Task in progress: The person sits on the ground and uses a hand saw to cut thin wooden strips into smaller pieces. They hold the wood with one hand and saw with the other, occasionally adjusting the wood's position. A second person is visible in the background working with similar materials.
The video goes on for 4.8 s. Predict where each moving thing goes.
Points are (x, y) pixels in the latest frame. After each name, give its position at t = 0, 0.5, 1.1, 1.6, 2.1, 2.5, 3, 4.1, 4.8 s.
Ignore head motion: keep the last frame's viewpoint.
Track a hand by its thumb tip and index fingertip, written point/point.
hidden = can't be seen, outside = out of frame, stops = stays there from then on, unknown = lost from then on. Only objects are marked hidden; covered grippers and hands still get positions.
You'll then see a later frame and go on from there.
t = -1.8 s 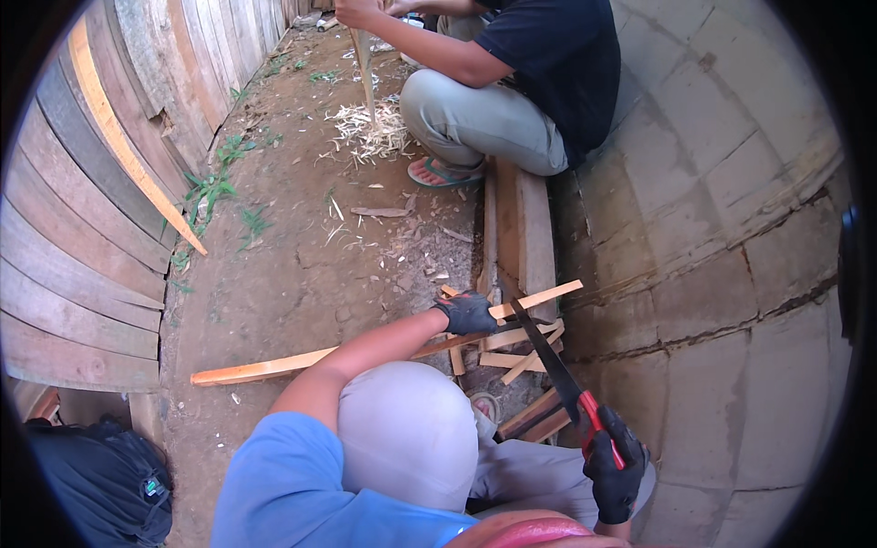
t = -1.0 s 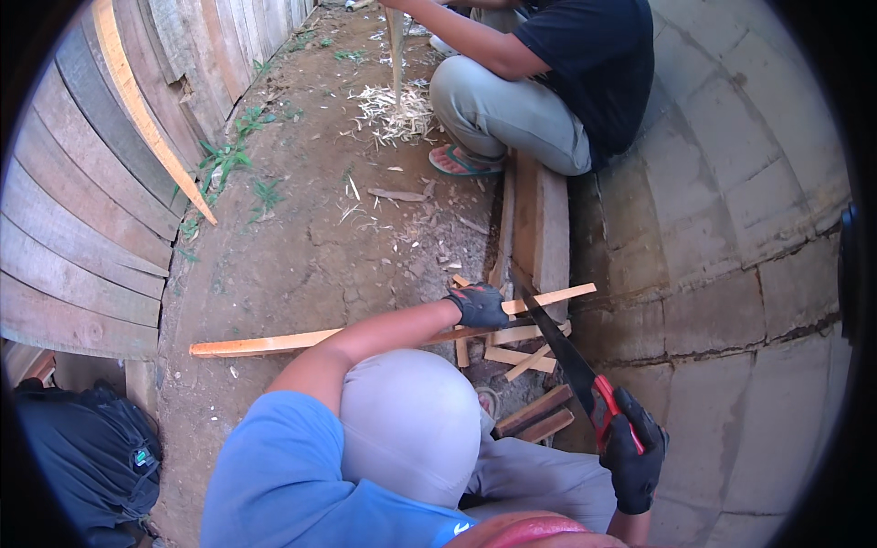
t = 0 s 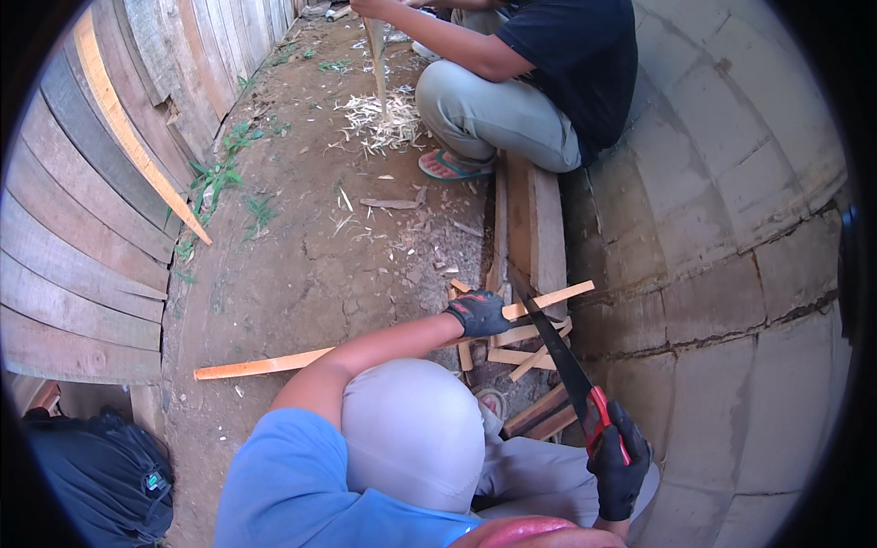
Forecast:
hand saw with red handle: (571, 373) (573, 374) (556, 329) (541, 308) (549, 338) (563, 369) (596, 400) (587, 406) (588, 409)
right hand: (611, 432)/(610, 413) (611, 432)/(609, 413) (590, 343)/(591, 328) (564, 320)/(565, 308) (572, 381)/(576, 361) (591, 428)/(597, 407) (637, 462)/(641, 438) (625, 467)/(633, 440) (626, 471)/(630, 446)

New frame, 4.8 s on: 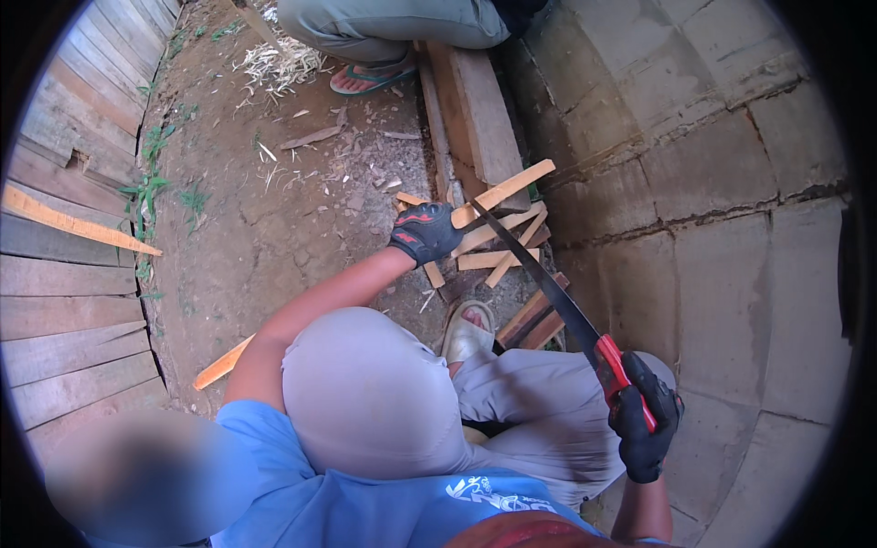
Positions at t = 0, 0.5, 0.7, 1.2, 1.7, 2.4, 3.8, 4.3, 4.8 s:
hand saw with red handle: (573, 318) (546, 293) (541, 274) (524, 263) (501, 231) (481, 202) (489, 208) (486, 218) (489, 219)
right hand: (630, 393)/(632, 359) (599, 364)/(599, 334) (593, 342)/(593, 313) (567, 321)/(566, 291) (539, 273)/(536, 244) (524, 230)/(520, 208) (534, 251)/(532, 227) (529, 263)/(526, 235) (533, 266)/(531, 239)

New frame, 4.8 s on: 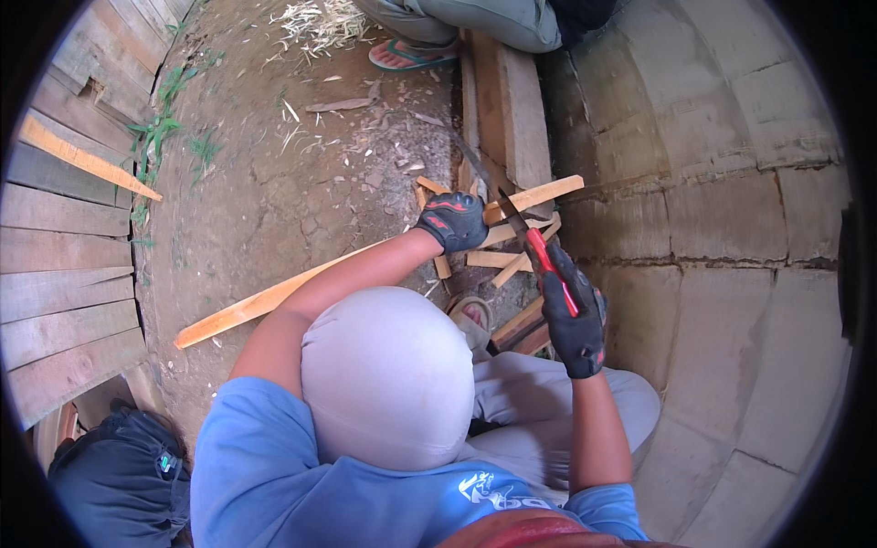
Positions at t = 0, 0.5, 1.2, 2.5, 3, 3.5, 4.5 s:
hand saw with red handle: (517, 222) (546, 255) (575, 330) (574, 319) (543, 253) stops
left hand: (481, 225)/(469, 218) (484, 224)/(473, 217) (487, 234)/(471, 216) (484, 222)/(469, 211) (478, 214)/(465, 205) stops
right hand: (552, 276)/(553, 249) (593, 321)/(596, 295) (609, 427)/(627, 389) (605, 408)/(618, 376) (573, 322)/(583, 289) (569, 312)/(578, 275) (564, 314)/(575, 278)

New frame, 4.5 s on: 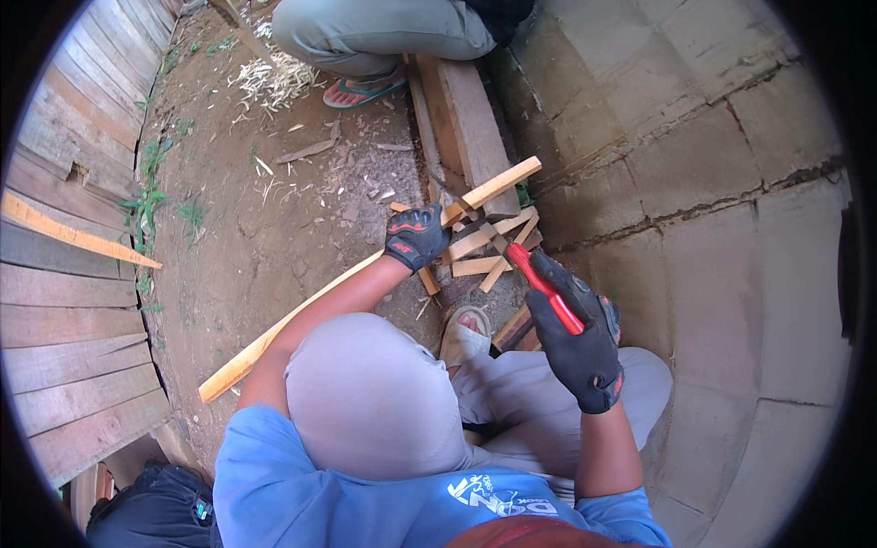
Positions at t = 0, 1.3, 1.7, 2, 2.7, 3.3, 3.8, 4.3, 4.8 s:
hand saw with red handle: (499, 242) (492, 263) (519, 281) (584, 298) (663, 298) (650, 325) (646, 354) (648, 378) (597, 410)
long wooden strip: (369, 262) (322, 283) (326, 296) (327, 301) (265, 241) (366, 231) (402, 248) (426, 233) (378, 277)
left hand: (449, 230)/(434, 218) (439, 242)/(424, 230) (440, 247)/(429, 234) (420, 260)/(404, 244) (332, 207)/(315, 177) (474, 188)/(451, 173) (489, 194)/(479, 170) (497, 194)/(484, 162) (220, 221)/(238, 211)
right hand: (534, 302)/(537, 265) (515, 321)/(518, 280) (552, 346)/(561, 306) (632, 372)/(641, 332) (691, 371)/(702, 331) (669, 378)/(676, 346) (664, 416)/(675, 383) (661, 439)/(674, 406) (636, 461)/(644, 424)

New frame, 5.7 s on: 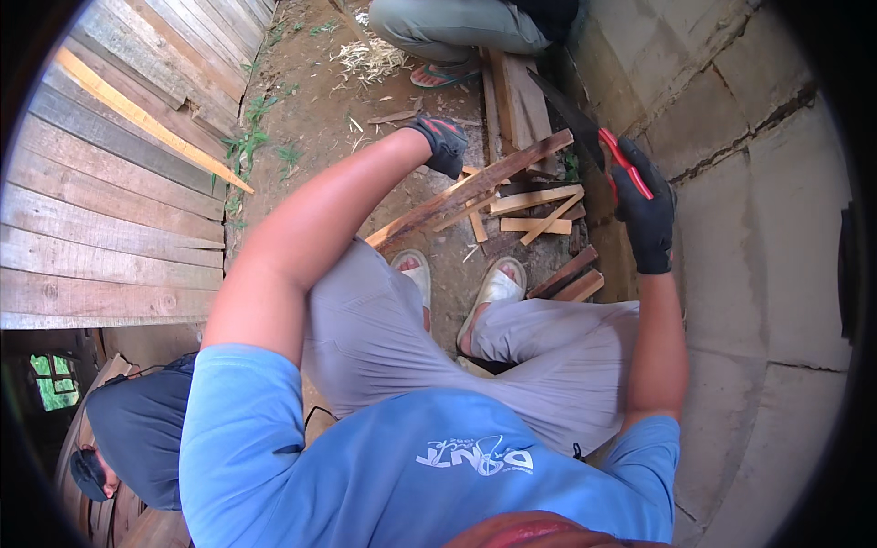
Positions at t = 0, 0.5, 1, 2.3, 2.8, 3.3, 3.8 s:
left hand: (449, 174)/(441, 156) (470, 194)/(454, 169) (485, 171)/(473, 168) (492, 168)/(487, 156) (491, 158)/(485, 152) stops
right hand: (620, 170)/(623, 146) (600, 175)/(607, 149) (600, 179)/(606, 152) (608, 176)/(613, 154) stops

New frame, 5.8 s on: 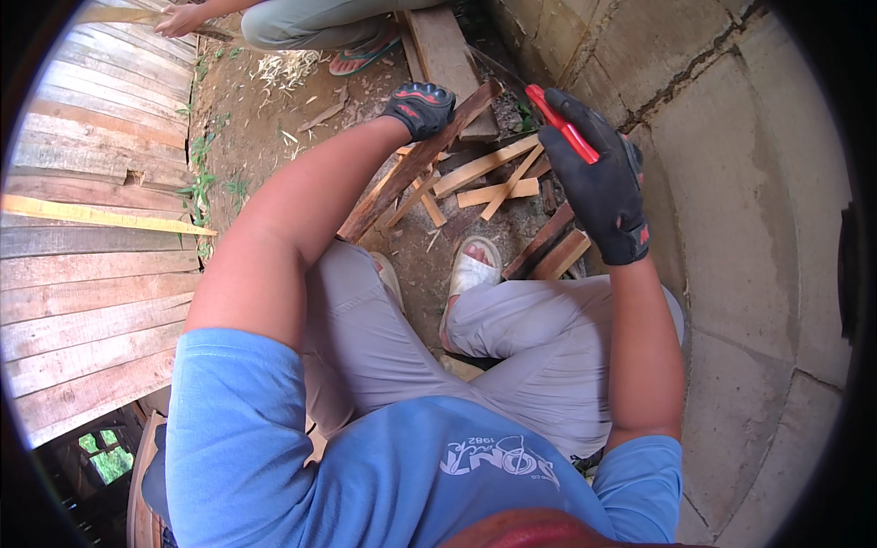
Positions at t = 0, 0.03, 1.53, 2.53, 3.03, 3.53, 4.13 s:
hand saw with red handle: (523, 93) (523, 93) (538, 92) (505, 98) (507, 115) (506, 114) (500, 111)
left hand: (448, 116)/(443, 110) (448, 116)/(443, 111) (429, 122)/(428, 113) (450, 122)/(435, 118) (445, 124)/(432, 123) (427, 124)/(418, 126) (379, 152)/(376, 147)
right hand: (550, 134)/(552, 99) (549, 134)/(551, 100) (567, 121)/(572, 95) (553, 143)/(553, 103) (549, 161)/(548, 122) (549, 162)/(546, 122) (555, 154)/(551, 117)

